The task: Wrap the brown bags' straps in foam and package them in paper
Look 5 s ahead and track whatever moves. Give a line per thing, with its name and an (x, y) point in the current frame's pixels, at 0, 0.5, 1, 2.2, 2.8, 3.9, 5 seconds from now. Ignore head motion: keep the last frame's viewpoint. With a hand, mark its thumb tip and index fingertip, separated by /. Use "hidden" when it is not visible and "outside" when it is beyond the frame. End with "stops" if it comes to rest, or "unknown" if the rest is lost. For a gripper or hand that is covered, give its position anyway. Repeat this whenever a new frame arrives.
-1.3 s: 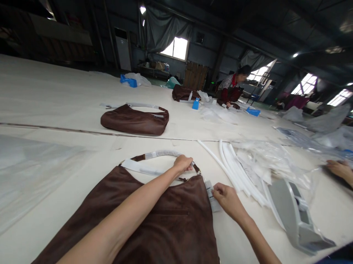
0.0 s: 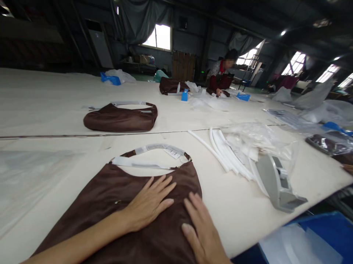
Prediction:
brown leather handbag: (132, 216) (134, 204) (133, 193) hidden (127, 179) outside (100, 244)
small white foam sheet: hidden hidden hidden hidden (252, 150) (198, 202) (186, 199)
left hand: (174, 198)/(178, 184) (193, 155)/(187, 155) (182, 161)/(179, 165) unknown
right hand: (188, 224)/(190, 199) (175, 228)/(176, 204) (179, 226)/(184, 203) (252, 154)/(248, 156) (251, 151)/(249, 154) (196, 193)/(191, 190) (198, 194)/(191, 194)

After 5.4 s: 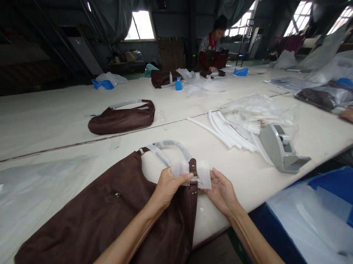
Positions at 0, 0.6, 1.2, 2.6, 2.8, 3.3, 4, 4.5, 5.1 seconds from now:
brown leather handbag: (119, 216) (116, 220) (113, 220) (104, 232) (105, 231) (149, 184) (157, 185) (161, 185) (119, 214)
small white foam sheet: (193, 175) (188, 175) (189, 175) (189, 180) (188, 179) (197, 169) (196, 172) (195, 172) (195, 175)
piece of clear tape: hidden hidden hidden hidden hidden hidden hidden (302, 165) (200, 178)
left hand: (194, 174)/(190, 173) (192, 174)/(185, 178) (187, 174)/(189, 171) (188, 175)/(190, 183) (190, 178)/(193, 180) (198, 172)/(194, 178) (199, 172)/(196, 178) (197, 172)/(195, 175) (196, 174)/(197, 182)
right hand: (210, 169)/(199, 170) (194, 172)/(190, 177) (192, 173)/(192, 182) (189, 182)/(185, 177) (189, 181)/(186, 178) (259, 166)/(258, 164) (291, 145)/(297, 148) (302, 165)/(308, 173) (204, 179)/(209, 184)

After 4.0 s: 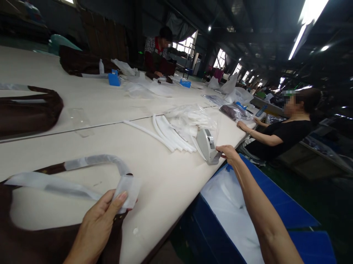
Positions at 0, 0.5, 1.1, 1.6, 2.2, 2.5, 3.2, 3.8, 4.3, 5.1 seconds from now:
brown leather handbag: (36, 242) (51, 237) outside outside outside outside outside outside outside outside
small white foam sheet: (127, 191) (127, 192) (127, 196) (124, 198) (121, 202) (122, 201) (126, 198) (134, 199) hidden hidden
piece of clear tape: hidden (220, 160) (128, 199) (127, 198) (125, 203) hidden hidden hidden hidden hidden
left hand: (130, 191)/(128, 199) (128, 191)/(127, 195) (125, 196)/(128, 204) (116, 198)/(122, 207) (119, 198)/(127, 202) (121, 198)/(130, 198) (123, 196)/(135, 194) (69, 202)/(81, 193) (11, 196)/(16, 189) outside
right hand: (214, 146)/(217, 148) (220, 160)/(223, 165) (133, 199)/(142, 201) (126, 198)/(140, 200) (124, 201)/(130, 204) (121, 199)/(123, 204) (130, 198)/(131, 208) (132, 202)/(127, 207) (103, 212)/(99, 198) (69, 186)/(73, 178)

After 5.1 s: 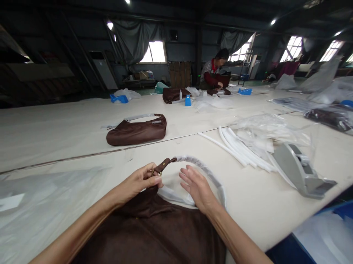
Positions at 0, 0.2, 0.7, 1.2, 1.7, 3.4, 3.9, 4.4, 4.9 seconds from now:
brown leather handbag: (152, 231) (143, 242) (140, 250) (140, 247) (137, 251) hidden (142, 255) outside outside
small white foam sheet: hidden hidden hidden hidden hidden (282, 162) (203, 191) (182, 198) (179, 183)
left hand: (163, 178)/(160, 180) (171, 195)/(164, 199) (179, 194)/(171, 198) (198, 176)/(191, 177) (197, 188)/(190, 196) unknown
right hand: (186, 173)/(183, 168) (193, 163)/(189, 168) (188, 171)/(187, 169) (192, 182)/(193, 166) (215, 164)/(208, 168) (288, 173)/(289, 175) (203, 192)/(201, 188) (183, 188)/(184, 182) (181, 187)/(187, 178)

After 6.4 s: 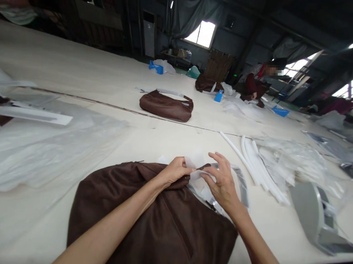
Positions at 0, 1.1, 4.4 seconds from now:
brown leather handbag: (149, 216) (157, 207) (168, 203)
left hand: (201, 175)/(199, 170) (200, 175)/(199, 168) (206, 167)/(198, 169)
right hand: (203, 175)/(202, 174) (203, 174)/(201, 169) (314, 249)/(318, 263)

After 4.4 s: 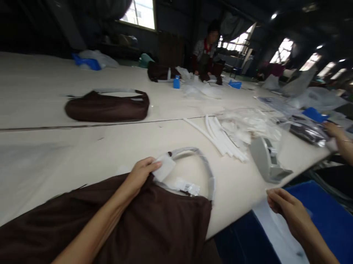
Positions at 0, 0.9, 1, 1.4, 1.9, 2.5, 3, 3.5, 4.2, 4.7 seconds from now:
brown leather handbag: (121, 224) (101, 243) (101, 240) (102, 233) (101, 231) (103, 228) (96, 234) (91, 242) (92, 243) (104, 244)
small white foam sheet: (163, 167) (160, 172) (160, 171) (159, 172) (153, 171) (151, 168) (151, 168) (149, 167) (154, 164) (156, 162)
piece of clear tape: (266, 194) (163, 175) (163, 174) (162, 175) (156, 175) hidden hidden hidden hidden hidden
left hand: (163, 163)/(158, 169) (158, 166)/(155, 173) (158, 165)/(155, 173) (160, 166)/(156, 174) (154, 165)/(156, 172) (152, 166)/(158, 166) (152, 167)/(152, 164) (151, 164)/(151, 169) (151, 168)/(157, 159) (151, 161)/(153, 155)
right hand: (262, 190)/(267, 197) (164, 173)/(173, 181) (163, 173)/(173, 181) (162, 173)/(171, 179) (156, 176)/(161, 177) (147, 166)/(149, 175) (148, 169)/(153, 170) (151, 164)/(154, 169) (156, 167)/(157, 171) (164, 168)/(164, 167)

